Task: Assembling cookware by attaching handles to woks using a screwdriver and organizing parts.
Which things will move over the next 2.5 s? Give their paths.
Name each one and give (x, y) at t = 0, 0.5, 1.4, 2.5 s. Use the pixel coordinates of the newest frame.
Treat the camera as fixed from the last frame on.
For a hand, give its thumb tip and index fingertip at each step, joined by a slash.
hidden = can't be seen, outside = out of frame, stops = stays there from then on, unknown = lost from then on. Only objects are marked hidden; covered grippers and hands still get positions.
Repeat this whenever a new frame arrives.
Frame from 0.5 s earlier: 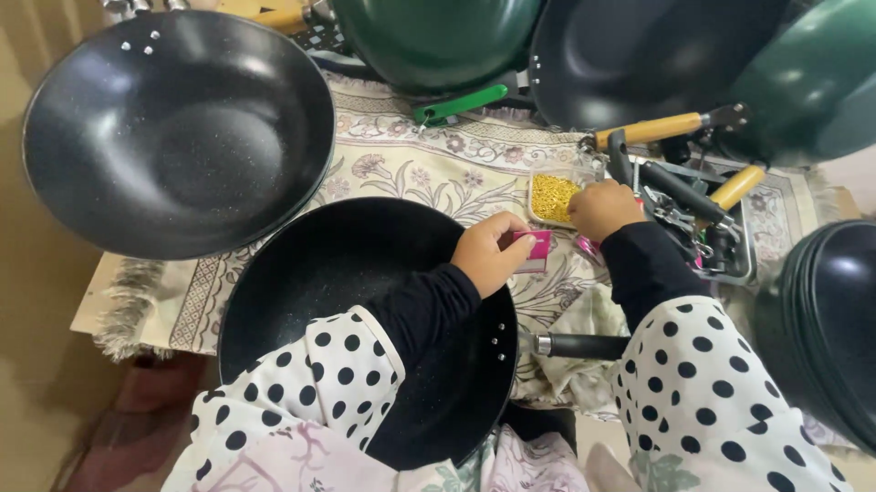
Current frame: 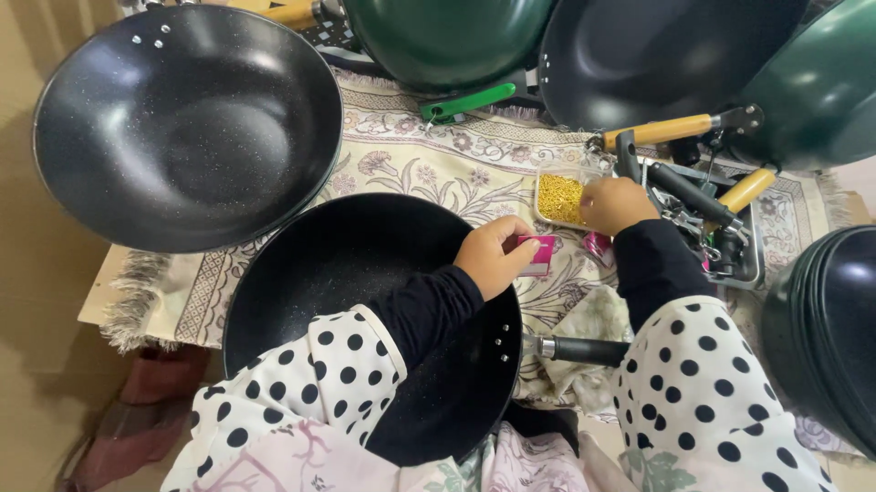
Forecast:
pink and white tag: (535, 254) (543, 257) (553, 442) (577, 480)
small tag fastener: hidden hidden (579, 381) (603, 459)
left hand: (533, 244)/(534, 238) (541, 249)/(542, 241) (545, 427)/(550, 414) (574, 457)/(573, 446)
right hand: (577, 208)/(583, 204) (606, 187)/(608, 179) (608, 381)/(613, 381) (600, 462)/(613, 461)

